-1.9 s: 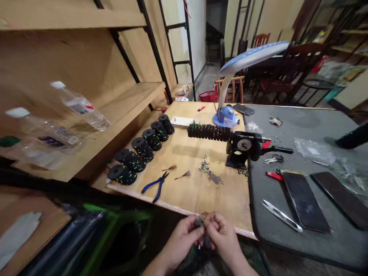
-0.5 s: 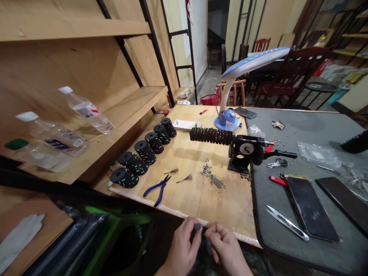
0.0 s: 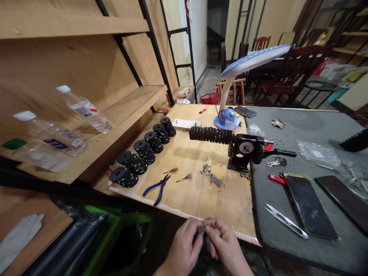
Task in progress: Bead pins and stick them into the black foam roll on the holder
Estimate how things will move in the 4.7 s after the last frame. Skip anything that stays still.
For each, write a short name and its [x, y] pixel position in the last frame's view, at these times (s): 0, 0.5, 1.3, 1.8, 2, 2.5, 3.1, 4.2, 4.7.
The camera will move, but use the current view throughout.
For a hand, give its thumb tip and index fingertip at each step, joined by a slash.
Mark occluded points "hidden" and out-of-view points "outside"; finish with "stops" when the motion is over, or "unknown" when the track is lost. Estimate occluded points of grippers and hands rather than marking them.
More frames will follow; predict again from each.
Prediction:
gray pin bundle with white stem: [200, 229] [200, 229] [198, 226] [199, 230] [196, 223] [193, 214] [194, 222] [206, 203] [198, 195]
left hand: [201, 232]/[206, 234] [204, 231]/[205, 237] [206, 230]/[205, 233] [206, 231]/[207, 237] [205, 225]/[206, 229] [199, 206]/[202, 206] [205, 223]/[205, 222] [210, 203]/[211, 206] [224, 192]/[226, 192]
right hand: [206, 224]/[205, 230] [211, 220]/[211, 228] [213, 219]/[213, 227] [210, 221]/[210, 230] [207, 224]/[205, 227] [210, 234]/[214, 240] [215, 224]/[217, 233] [232, 217]/[230, 224] [243, 217]/[238, 221]

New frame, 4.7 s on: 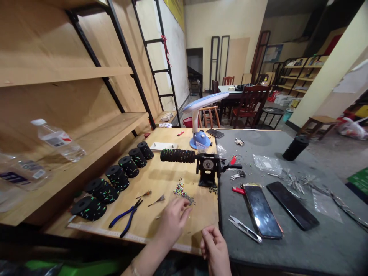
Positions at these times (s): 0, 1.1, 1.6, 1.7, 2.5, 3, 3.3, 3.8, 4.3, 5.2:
left hand: [189, 207]/[192, 207] [199, 209]/[198, 211] [179, 227]/[180, 228] [177, 227]/[178, 227] [177, 227]/[177, 228] [176, 228]/[181, 230] [177, 230]/[177, 233] [168, 226]/[166, 231] [136, 224]/[135, 226] [148, 222]/[147, 231]
right hand: [205, 229]/[204, 236] [204, 232]/[203, 238] [179, 238]/[181, 250] [176, 239]/[177, 250] [173, 240]/[175, 250] [176, 236]/[178, 242] [176, 233]/[178, 240] [169, 241]/[169, 250] [170, 223]/[166, 227] [181, 210]/[175, 199]

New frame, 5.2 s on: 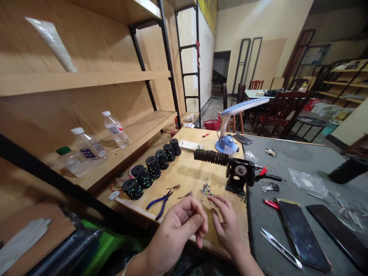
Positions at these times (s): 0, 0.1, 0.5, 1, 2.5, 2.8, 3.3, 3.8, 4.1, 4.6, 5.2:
gray pin bundle with white stem: [197, 208] [197, 208] [197, 208] [197, 208] [200, 244] [201, 243] [195, 239] [193, 237] [191, 239] [193, 239] [195, 243]
left hand: [204, 213]/[202, 221] [210, 223]/[207, 232] [200, 240]/[205, 250] [194, 225]/[196, 231] [206, 246]/[201, 252] [207, 248]/[204, 251] [204, 241]/[199, 248] [202, 239]/[198, 245] [200, 241]/[197, 247] [199, 243]/[198, 248] [198, 246]/[199, 252]
right hand: [214, 210]/[209, 198] [218, 218]/[215, 204] [207, 245]/[200, 238] [206, 243]/[207, 256] [205, 239]/[205, 248] [207, 239]/[207, 249] [206, 240]/[207, 253] [201, 243]/[202, 258] [199, 244]/[201, 259] [198, 243]/[202, 258] [201, 241]/[202, 253]

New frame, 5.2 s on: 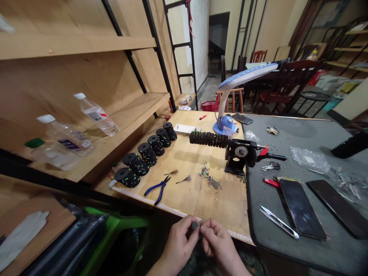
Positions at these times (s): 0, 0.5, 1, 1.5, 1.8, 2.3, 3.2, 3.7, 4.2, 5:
gray pin bundle with white stem: [195, 225] [196, 228] [197, 227] [193, 215] [190, 213] [186, 210] [195, 222] [193, 222] [194, 224] [197, 227]
left hand: [198, 227]/[199, 232] [200, 229]/[202, 234] [202, 229]/[204, 236] [197, 218]/[197, 224] [197, 213]/[196, 218] [193, 210]/[192, 212] [201, 226]/[197, 228] [198, 229]/[194, 230] [200, 231]/[197, 233] [204, 229]/[201, 235]
right hand: [201, 223]/[203, 232] [206, 220]/[207, 228] [206, 220]/[208, 229] [203, 227]/[206, 236] [205, 230]/[208, 236] [207, 222]/[210, 229] [209, 220]/[211, 228] [206, 231]/[205, 238] [206, 233]/[204, 240] [202, 226]/[202, 234]

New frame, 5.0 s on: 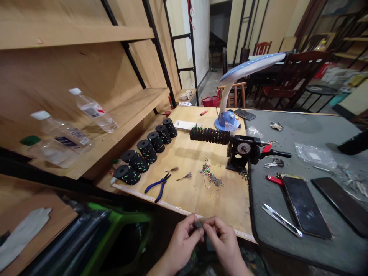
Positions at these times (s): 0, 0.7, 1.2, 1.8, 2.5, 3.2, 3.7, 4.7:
gray pin bundle with white stem: [198, 225] [199, 221] [202, 222] [200, 222] [199, 221] [193, 218] [189, 207] [198, 210]
left hand: [205, 227]/[202, 233] [209, 222]/[205, 227] [212, 226]/[210, 230] [209, 225]/[204, 229] [205, 224]/[204, 228] [203, 222]/[204, 224] [192, 204]/[197, 206] [212, 207]/[211, 214]
right hand: [204, 224]/[203, 232] [205, 220]/[206, 227] [206, 220]/[211, 224] [209, 218]/[213, 224] [209, 219]/[210, 225] [205, 224]/[205, 228] [210, 224]/[214, 229] [215, 213]/[209, 209]

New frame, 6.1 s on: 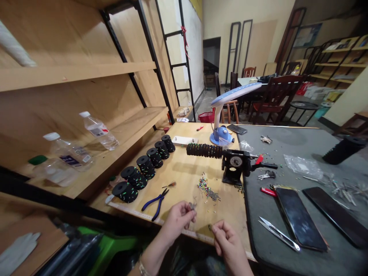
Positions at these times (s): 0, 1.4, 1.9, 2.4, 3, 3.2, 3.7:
gray pin bundle with thin metal stem: [192, 205] [203, 230] [198, 232] [196, 232] [196, 232] [197, 234] [199, 237]
left hand: [196, 209]/[192, 214] [210, 234]/[200, 236] [208, 234]/[204, 239] [206, 233]/[201, 238] [208, 233]/[202, 240] [208, 235]/[203, 240] [205, 239]/[203, 244]
right hand: [214, 224]/[215, 234] [209, 227]/[209, 234] [209, 230]/[210, 238] [206, 234]/[209, 245] [205, 233]/[209, 245] [205, 232]/[208, 246] [207, 232]/[207, 240]

